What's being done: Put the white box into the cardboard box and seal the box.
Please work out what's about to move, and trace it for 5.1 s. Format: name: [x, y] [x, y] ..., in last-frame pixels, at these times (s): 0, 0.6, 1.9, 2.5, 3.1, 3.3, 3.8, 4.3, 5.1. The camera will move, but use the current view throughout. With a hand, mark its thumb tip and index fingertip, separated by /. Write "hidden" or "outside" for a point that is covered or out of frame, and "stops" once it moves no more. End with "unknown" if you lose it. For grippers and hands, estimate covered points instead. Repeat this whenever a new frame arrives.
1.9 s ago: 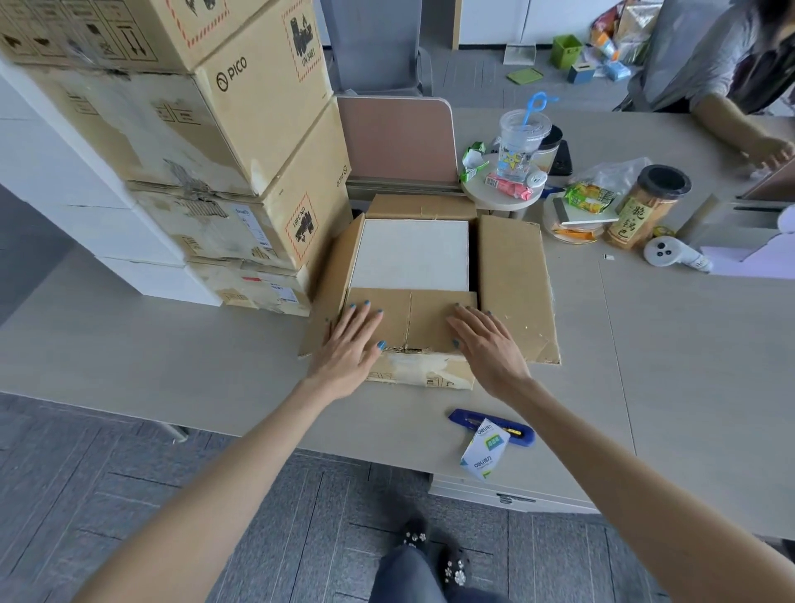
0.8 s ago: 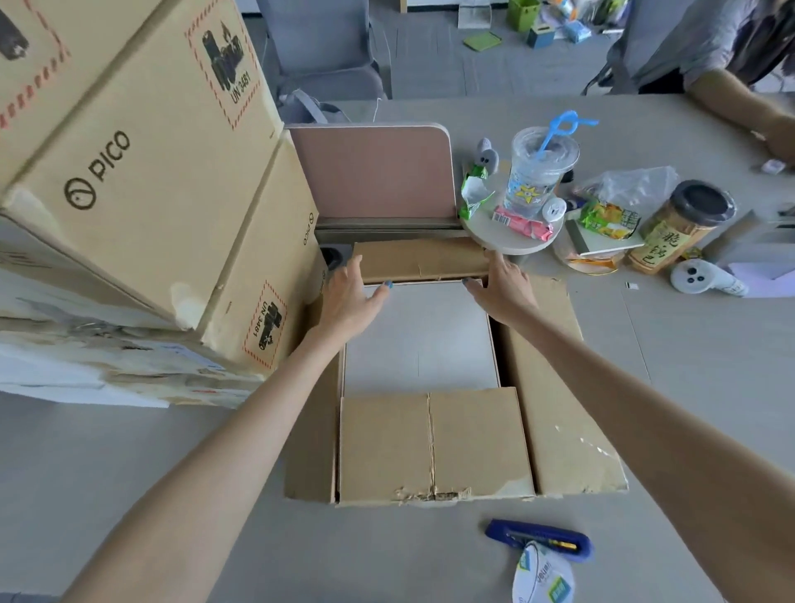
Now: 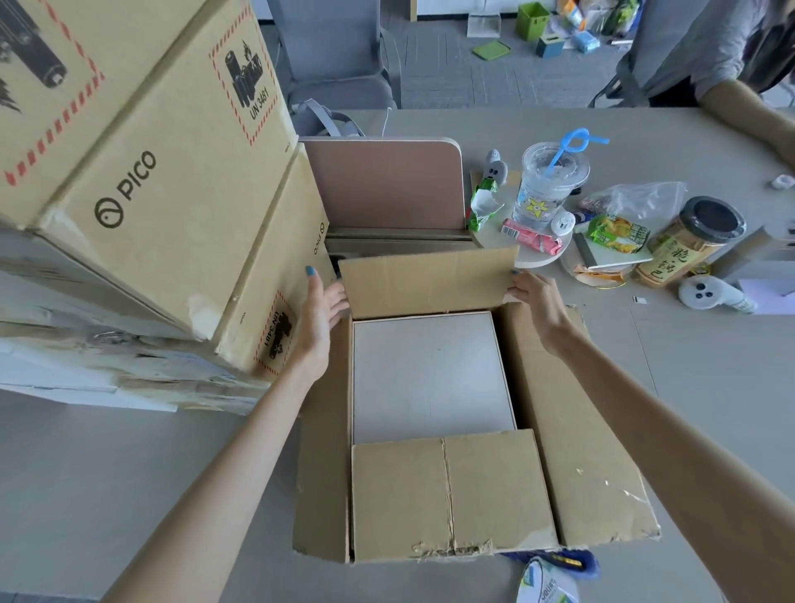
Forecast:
brown cardboard box: [445, 416] [444, 426] [452, 412] [477, 422] [469, 417] [467, 404] [469, 408] [483, 413] [483, 413]
roll of clear packing tape: [547, 584] [547, 584] [547, 584] [547, 584] [547, 584] [547, 584] [547, 584] [547, 584] outside
left hand: [313, 271]/[351, 276] [364, 344]/[353, 311] [373, 291]/[360, 276] [435, 340]/[426, 305] [448, 426]/[442, 381] [444, 412]/[439, 368] [474, 454]/[462, 410] outside/[541, 594] outside
right hand: [509, 278]/[498, 280] [495, 317]/[516, 297] [520, 287]/[508, 248] [496, 348]/[491, 320] [511, 435]/[502, 392] [507, 425]/[500, 381] [536, 448]/[519, 406] [632, 552]/[600, 530] [596, 600]/[584, 595]

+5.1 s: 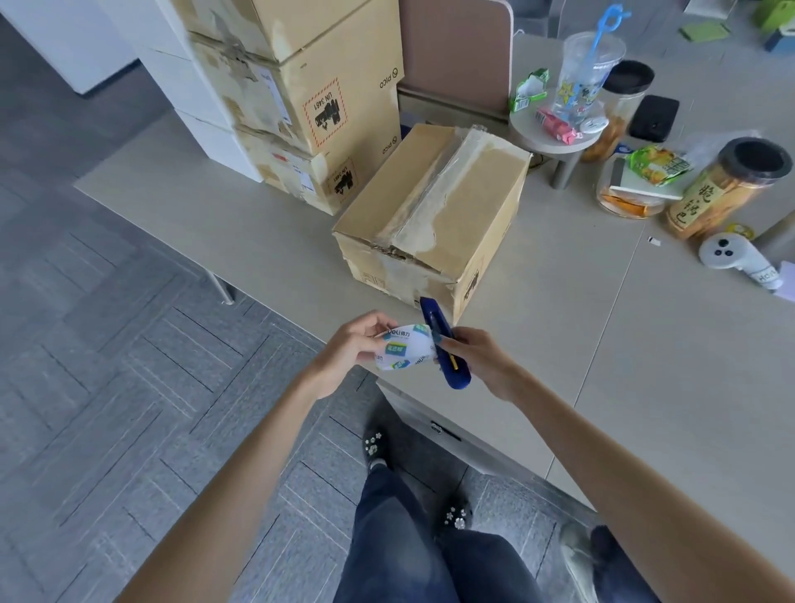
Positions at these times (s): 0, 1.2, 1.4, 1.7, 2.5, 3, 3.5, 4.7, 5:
brown cardboard box: [432, 218] [432, 218] [432, 218] [432, 218] [416, 234] [404, 252] stops
roll of clear packing tape: [405, 347] [387, 230] [398, 198] [416, 175] [423, 173] [414, 194] [409, 186] [402, 215] [401, 214]
blue utility knife: [445, 342] [464, 208] [468, 179] [478, 147] [475, 152] [477, 171] [497, 156] [496, 238] [502, 236]
left hand: [386, 348]/[395, 337] [407, 227]/[362, 229] [397, 189]/[380, 201] [415, 170]/[417, 171] [424, 162]/[434, 155] [417, 190]/[407, 202] [421, 175]/[396, 173] [431, 201]/[414, 189] [429, 199]/[416, 189]
right hand: [437, 340]/[435, 347] [462, 210]/[460, 206] [465, 175]/[466, 183] [476, 149]/[486, 154] [480, 148]/[491, 146] [497, 179]/[495, 176] [512, 165]/[512, 164] [480, 220]/[489, 228] [487, 221]/[497, 227]

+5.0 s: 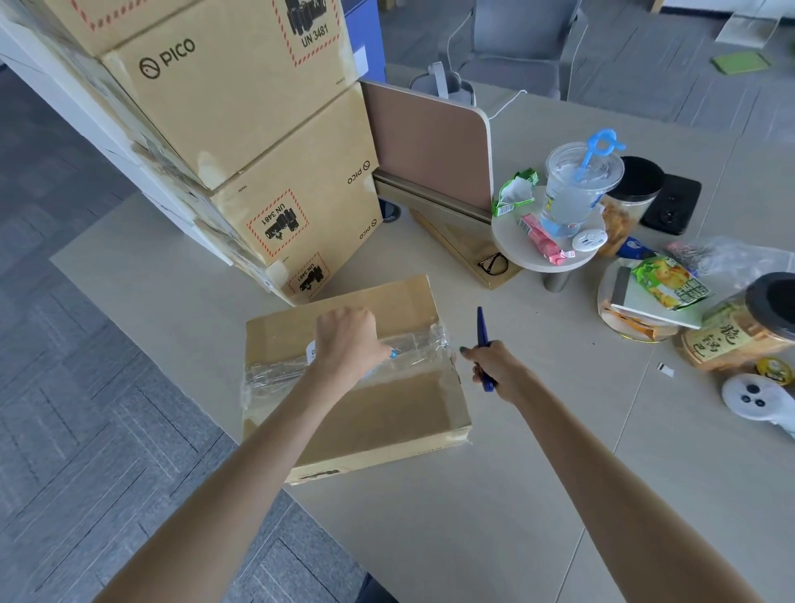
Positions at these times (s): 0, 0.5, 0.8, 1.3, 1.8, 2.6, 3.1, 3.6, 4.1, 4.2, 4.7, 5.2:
roll of clear packing tape: [348, 359] [336, 362] [342, 360] [248, 387] [179, 408] [204, 415] [217, 406] [189, 406] [182, 416] [177, 415] [189, 413] [188, 408]
blue utility knife: [484, 348] [429, 318] [397, 330] [399, 324] [398, 317] [338, 324] [288, 334] [286, 336] [274, 362] [272, 365] [254, 402] [243, 402]
left hand: [383, 341]/[361, 342] [352, 339]/[333, 360] [326, 352]/[312, 367] [271, 368]/[228, 377] [213, 389]/[164, 390] [245, 385]/[209, 396] [235, 390]/[223, 399] [210, 394]/[179, 402] [207, 396]/[205, 394] [197, 393]/[201, 391] [208, 381]/[206, 389] [209, 378]/[208, 385]
right hand: [459, 350]/[473, 354] [420, 317]/[424, 316] [389, 332]/[392, 332] [391, 338]/[390, 335] [392, 337]/[390, 332] [327, 342]/[326, 334] [270, 360]/[265, 351] [258, 363]/[263, 354] [241, 395]/[238, 379] [238, 398]/[238, 383] [212, 443]/[221, 427] [203, 441]/[210, 427]

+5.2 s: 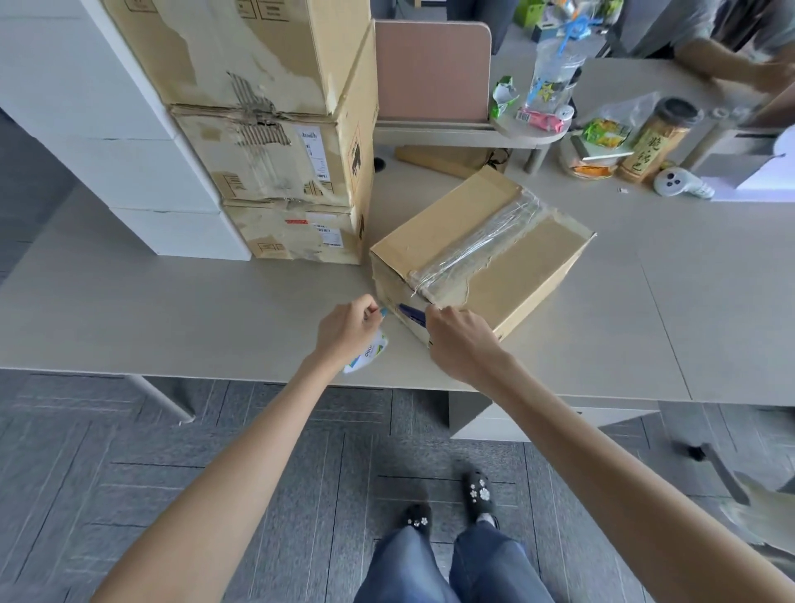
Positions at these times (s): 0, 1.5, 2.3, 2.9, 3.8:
brown cardboard box: [481, 259] [486, 262] [481, 253] [481, 253] [493, 248]
roll of clear packing tape: [365, 351] [338, 357] [359, 332] [358, 318] hidden
blue utility knife: [415, 316] [392, 263] [380, 291] [389, 301] [392, 322]
left hand: [375, 310]/[373, 320] [341, 317]/[337, 327] [362, 300]/[369, 299] [359, 298]/[348, 286] [373, 297]/[374, 293]
right hand: [450, 324]/[437, 320] [435, 315]/[420, 264] [383, 290]/[381, 298] [395, 287]/[401, 276] [432, 269]/[429, 264]

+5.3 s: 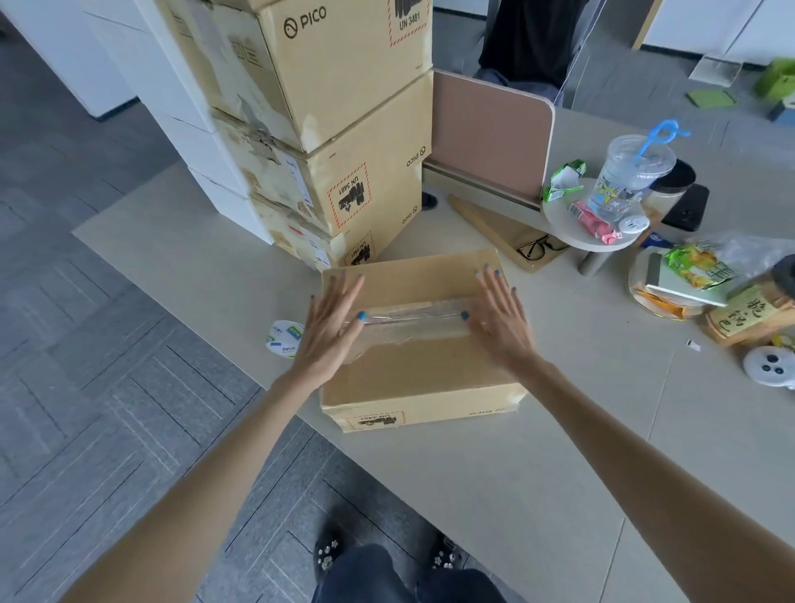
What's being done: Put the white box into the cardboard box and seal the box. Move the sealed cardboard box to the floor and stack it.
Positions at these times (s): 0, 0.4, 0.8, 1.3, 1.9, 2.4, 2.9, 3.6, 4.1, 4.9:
brown cardboard box: [420, 342] [428, 338] [427, 334] [435, 336] [367, 327] outside outside outside outside outside
left hand: [363, 311]/[358, 275] [349, 338]/[322, 322] [336, 323]/[323, 314] [366, 349]/[340, 317] [283, 329]/[258, 283] outside outside outside outside outside
right hand: [468, 311]/[479, 271] [492, 321]/[494, 299] [500, 320]/[500, 308] [502, 332]/[513, 297] [481, 320]/[501, 268] [190, 331]/[204, 263] outside outside outside [1, 43]/[15, 26]

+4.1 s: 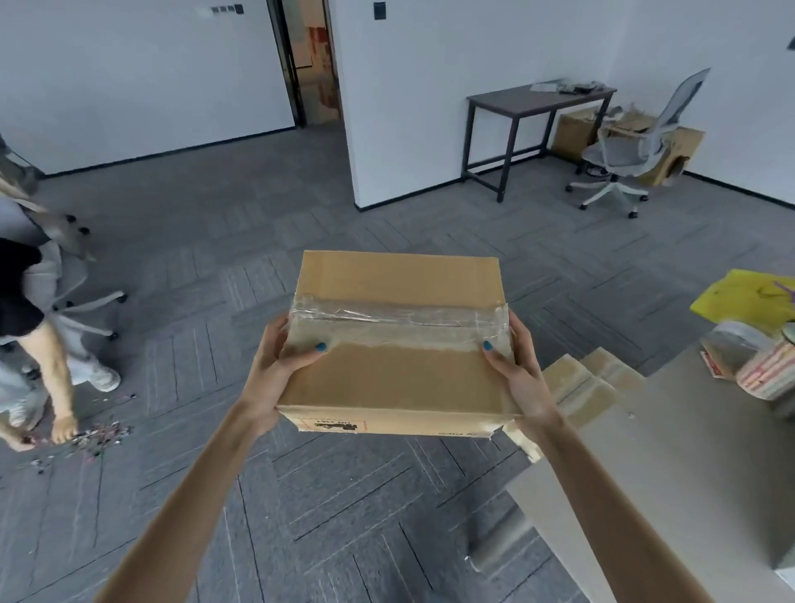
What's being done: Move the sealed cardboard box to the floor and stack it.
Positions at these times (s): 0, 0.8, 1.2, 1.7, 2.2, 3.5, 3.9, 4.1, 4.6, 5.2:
brown cardboard box: [399, 342] [477, 225] [514, 213] [579, 243] [604, 292] [581, 388] [581, 377] stops
left hand: [325, 351]/[306, 310] [436, 196]/[435, 184] [483, 178]/[492, 165] [561, 197]/[580, 190] [604, 246]/[630, 243] [594, 351]/[618, 357] [596, 339]/[621, 346] [591, 320]/[611, 331] [585, 264]/[596, 278] [548, 272]/[556, 287]
right hand: [483, 349]/[498, 311] [516, 232]/[539, 218] [530, 217]/[560, 217] [576, 253]/[603, 259] [585, 291]/[603, 311] [556, 382]/[562, 400] [554, 371]/[561, 392] [558, 344]/[569, 360] [558, 281]/[571, 292] [524, 280]/[529, 294]

